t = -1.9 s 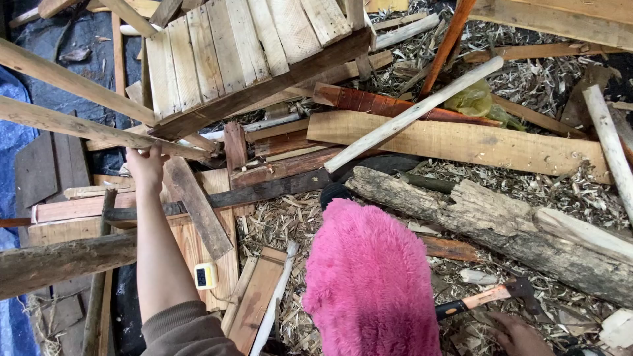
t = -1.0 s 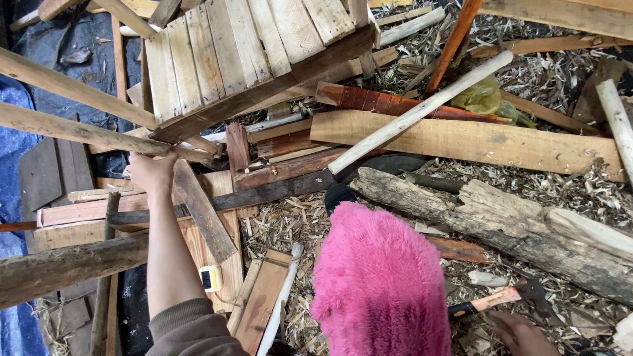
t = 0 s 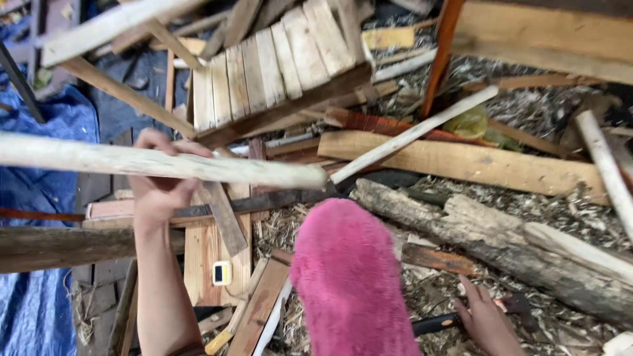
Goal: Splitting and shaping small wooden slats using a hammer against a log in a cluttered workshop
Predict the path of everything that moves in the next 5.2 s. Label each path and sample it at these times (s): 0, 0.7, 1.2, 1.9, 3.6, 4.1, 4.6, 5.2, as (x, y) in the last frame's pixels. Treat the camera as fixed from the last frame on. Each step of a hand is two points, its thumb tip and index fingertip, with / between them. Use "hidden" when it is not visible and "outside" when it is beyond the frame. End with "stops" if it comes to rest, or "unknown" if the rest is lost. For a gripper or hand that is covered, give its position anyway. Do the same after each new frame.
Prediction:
long pale peeled stick: (124, 161) (626, 174) outside (530, 218) (500, 211) (501, 211) (499, 212) (511, 217)
left hand: (202, 186)/(173, 154) (565, 318)/(579, 284) (582, 264)/(599, 281) (472, 234)/(468, 244) (462, 227)/(453, 250) (457, 225)/(446, 247) (457, 227)/(448, 249) (464, 232)/(453, 252)
right hand: (457, 304)/(462, 278) outside/(522, 347) (490, 317)/(496, 289) (572, 251)/(598, 231) unknown

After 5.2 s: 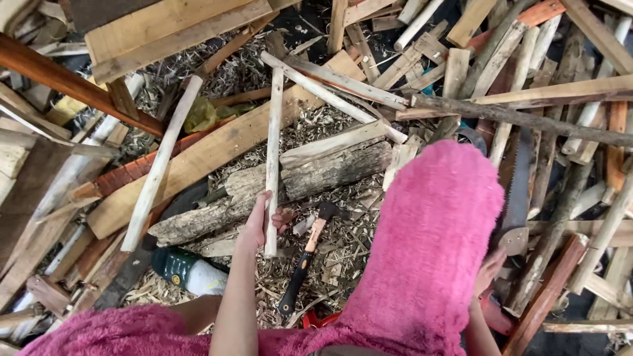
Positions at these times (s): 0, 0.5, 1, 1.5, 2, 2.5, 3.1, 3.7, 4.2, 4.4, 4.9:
long pale peeled stick: (274, 158) (267, 159) (261, 160) (263, 159) (260, 164) (267, 159) (262, 163) (270, 154) (262, 159) stops
curved billhook with dark handle: (475, 140) (471, 158) (452, 189) (405, 262) (88, 350) (195, 265) (183, 256) (187, 251) (202, 255) (200, 256) (192, 258)
left hand: (269, 190)/(278, 210) (263, 193)/(277, 206) (254, 196)/(271, 203) (251, 195)/(266, 198) (240, 194)/(252, 205) (249, 183)/(249, 207) (243, 180)/(240, 207) (245, 196)/(230, 198) (230, 193)/(214, 190) (232, 191)/(220, 188) (238, 192)/(225, 188)
right hand: (490, 260)/(492, 255) (461, 233)/(468, 235) (480, 251)/(477, 242) (517, 251)/(479, 256) (301, 282)/(299, 276) (277, 233)/(285, 234) (270, 236)/(276, 236) stops

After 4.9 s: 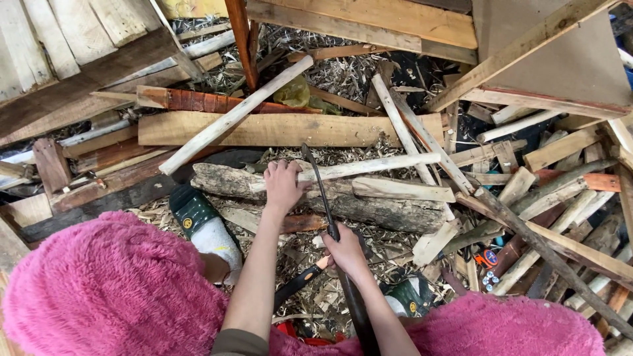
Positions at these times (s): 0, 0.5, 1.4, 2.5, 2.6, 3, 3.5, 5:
curved billhook with dark handle: (335, 235) (334, 234) (339, 234) (340, 236) (342, 243) (345, 248) (346, 239) hidden
left hand: (309, 184)/(299, 173) (300, 169)/(294, 172) (297, 167)/(297, 170) (292, 163)/(292, 169) (288, 160)/(290, 167) (293, 162)/(295, 168) (301, 168)/(303, 173) (322, 184)/(314, 172)
right hand: (324, 238)/(325, 241) (325, 236)/(326, 240) (326, 230)/(327, 239) (325, 232)/(329, 241) (327, 242)/(330, 253) (329, 242)/(333, 253) (327, 233)/(332, 248) unknown

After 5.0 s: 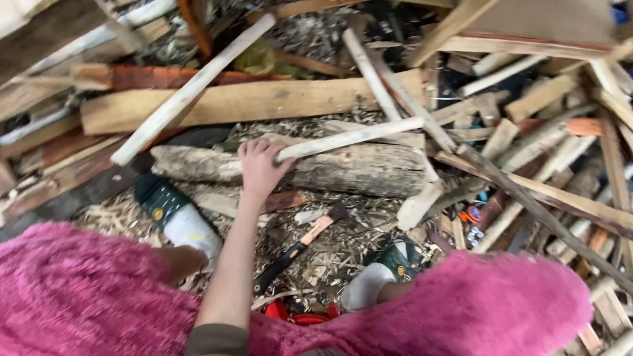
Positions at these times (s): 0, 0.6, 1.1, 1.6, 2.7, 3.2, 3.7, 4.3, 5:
long pale peeled stick: (331, 143) (332, 143) (316, 160) (308, 143) (312, 132) (320, 127) stops
curved billhook with dark handle: hidden (496, 225) (477, 222) stops
short split wooden slat: (381, 135) (381, 135) (381, 135) (380, 130) (370, 156) (367, 162) stops
left hand: (293, 160)/(284, 148) (300, 180)/(284, 172) (311, 180)/(321, 194) (304, 187)/(314, 199) (311, 177)/(322, 182) (320, 178)/(329, 181) stops

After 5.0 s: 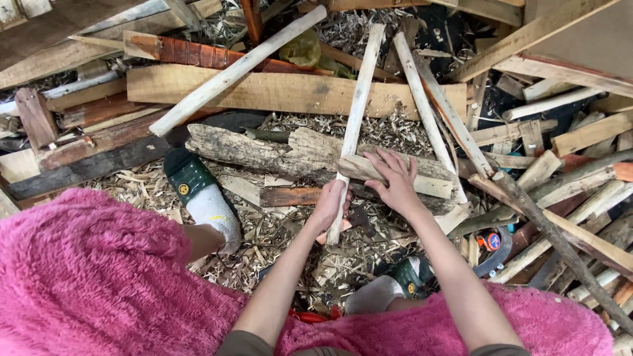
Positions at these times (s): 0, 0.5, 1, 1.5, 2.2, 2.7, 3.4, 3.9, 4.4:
long pale peeled stick: (353, 131) (349, 133) (351, 139) (346, 136) (348, 140) (349, 140) (354, 155) stops
short split wooden slat: (396, 177) (395, 179) (403, 180) (404, 182) (403, 180) (400, 179) (400, 185) (393, 187) (399, 190)
yellow plastic bag: (301, 50) (301, 50) (301, 50) (301, 50) (301, 50) (301, 50) (301, 50) (301, 50) (323, 79)
red-stained plank: (208, 55) (208, 55) (208, 55) (208, 55) (208, 55) (208, 55) (208, 55) (219, 66) (208, 73)
left hand: (345, 182)/(352, 187) (336, 174)/(339, 193) (353, 164)/(344, 153) (347, 165)/(339, 158) (346, 162)/(338, 157) (343, 156)/(338, 147) (296, 81)/(293, 79) (325, 86)/(311, 79) (319, 87)/(316, 95)
right hand: (363, 183)/(364, 152) (361, 180)/(366, 154) (364, 184)/(369, 157) (365, 183)/(364, 154) (361, 181)/(352, 156) (353, 178)/(350, 157) (356, 186)/(354, 162) (353, 189)/(352, 170) (355, 195)/(354, 173)

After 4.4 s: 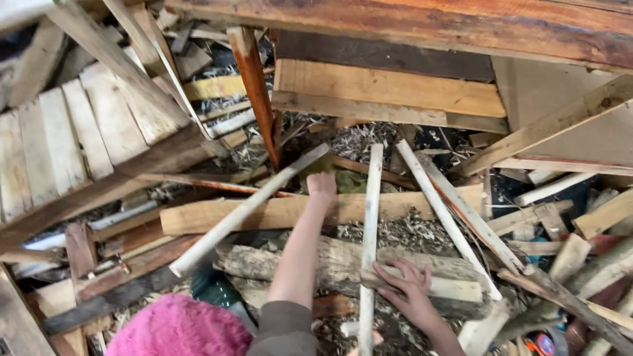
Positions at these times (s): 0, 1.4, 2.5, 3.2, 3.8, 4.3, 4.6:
short split wooden slat: (422, 285) (423, 284) (423, 284) (427, 285) (426, 284) (435, 283) (440, 286)
yellow plastic bag: (331, 176) (346, 171) (352, 156) (335, 160) (332, 156) (390, 186) (390, 186)
left hand: (328, 181)/(326, 188) (348, 158)/(349, 157) (338, 192)/(341, 186) (369, 156)/(353, 175) (346, 145)/(344, 146) (429, 291)/(435, 232) outside/(470, 283)
right hand: (377, 291)/(373, 267) (380, 286)/(373, 267) (379, 288)/(374, 268) (383, 293)/(381, 269) (382, 288)/(379, 267) (382, 285)/(383, 264) (384, 279)/(373, 285)

